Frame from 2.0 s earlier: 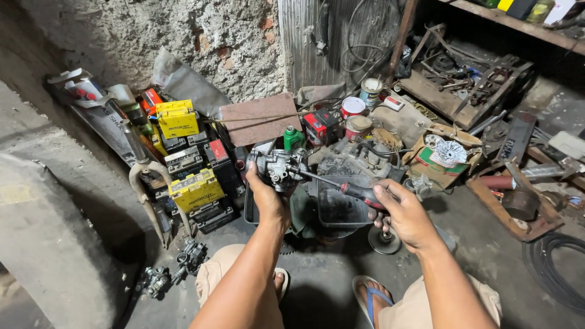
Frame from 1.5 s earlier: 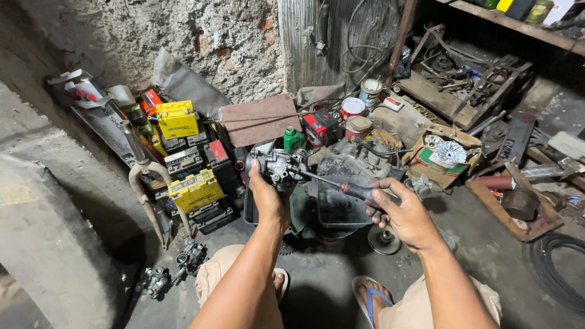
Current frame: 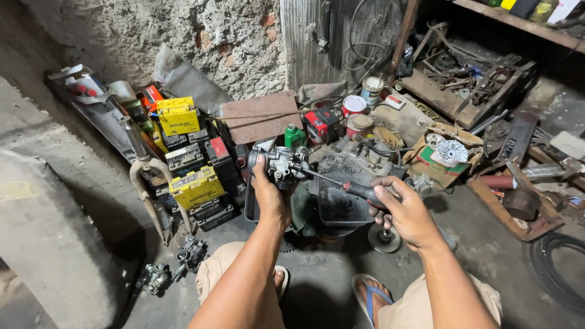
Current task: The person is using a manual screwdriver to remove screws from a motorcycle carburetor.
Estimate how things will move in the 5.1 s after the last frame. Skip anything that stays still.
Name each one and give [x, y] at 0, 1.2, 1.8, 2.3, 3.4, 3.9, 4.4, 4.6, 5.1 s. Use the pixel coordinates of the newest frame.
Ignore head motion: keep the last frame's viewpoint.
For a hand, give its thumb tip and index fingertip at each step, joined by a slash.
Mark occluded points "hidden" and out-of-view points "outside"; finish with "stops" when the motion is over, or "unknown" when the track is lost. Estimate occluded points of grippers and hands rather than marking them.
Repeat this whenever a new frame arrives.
left hand: [260, 147]/[264, 160] [252, 150]/[264, 158] [253, 150]/[261, 159] [253, 147]/[261, 159] [258, 147]/[263, 159] [258, 146]/[263, 159] [255, 146]/[263, 156] [255, 147]/[264, 155] [251, 154]/[267, 152]
right hand: [378, 188]/[373, 184] [376, 186]/[371, 182] [384, 177]/[374, 186] [378, 184]/[374, 182] [373, 188]/[372, 186] stops

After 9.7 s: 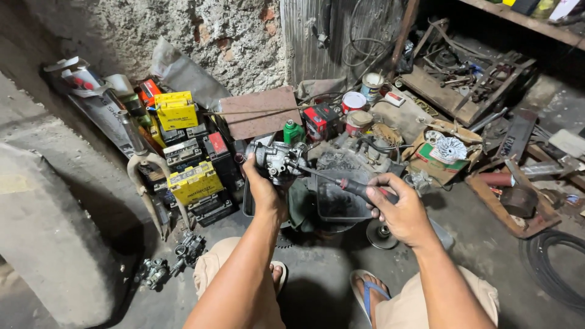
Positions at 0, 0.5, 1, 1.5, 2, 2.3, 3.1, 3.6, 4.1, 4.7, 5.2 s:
left hand: [251, 146]/[267, 150] [254, 146]/[265, 151] [236, 151]/[257, 144] [254, 144]/[262, 154] [246, 145]/[260, 151] [240, 143]/[261, 150] [249, 144]/[259, 150] [250, 145]/[257, 148] [250, 147]/[259, 148] [250, 142]/[258, 150] [247, 147]/[260, 148]
right hand: [369, 189]/[369, 186] [364, 194]/[367, 185] [369, 189]/[369, 186] [366, 193]/[368, 188] [368, 190]/[368, 186] [367, 190]/[367, 186] [367, 189]/[367, 186] [366, 190]/[367, 186] [367, 190]/[367, 186] [365, 190]/[370, 181] [386, 175]/[370, 181]

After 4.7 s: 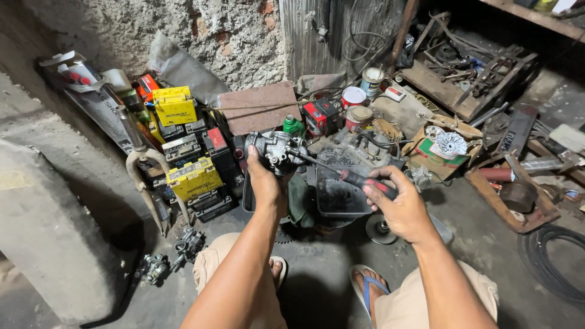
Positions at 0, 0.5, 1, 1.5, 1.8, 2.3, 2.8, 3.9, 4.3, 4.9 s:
left hand: [249, 137]/[258, 145] [246, 142]/[259, 144] [249, 139]/[255, 146] [250, 139]/[257, 145] [251, 137]/[257, 151] [251, 139]/[257, 156] [254, 138]/[255, 158] stops
right hand: [366, 186]/[370, 176] [387, 171]/[371, 177] [378, 178]/[371, 180] [377, 174]/[375, 172] [376, 171]/[371, 175] [370, 169]/[374, 174] [374, 166]/[371, 174] [375, 165]/[370, 174] [373, 166]/[371, 173] [373, 170]/[369, 175]

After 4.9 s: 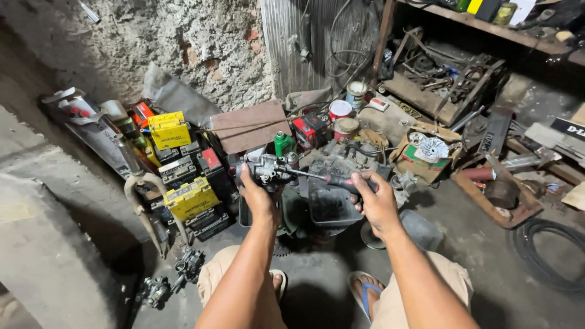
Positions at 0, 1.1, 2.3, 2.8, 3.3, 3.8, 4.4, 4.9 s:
left hand: [242, 159]/[245, 175] [242, 157]/[244, 176] [230, 157]/[240, 169] [230, 141]/[246, 158] [232, 147]/[248, 160] [229, 156]/[244, 166] [225, 162]/[245, 157] [248, 152]/[243, 165]

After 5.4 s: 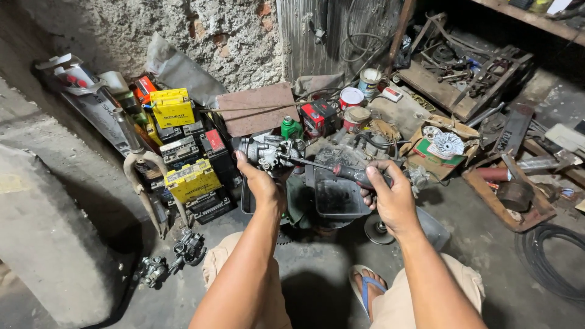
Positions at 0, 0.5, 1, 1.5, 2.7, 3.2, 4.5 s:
left hand: [236, 140]/[255, 144] [243, 132]/[253, 146] [237, 138]/[252, 145] [238, 138]/[253, 143] [245, 137]/[252, 149] [235, 140]/[255, 140] [248, 138]/[253, 152]
right hand: [371, 167]/[367, 167] [369, 170]/[366, 168] [369, 171]/[362, 176] [367, 171]/[363, 170] [370, 169]/[363, 169] [366, 173]/[362, 174] [362, 176]/[362, 172]

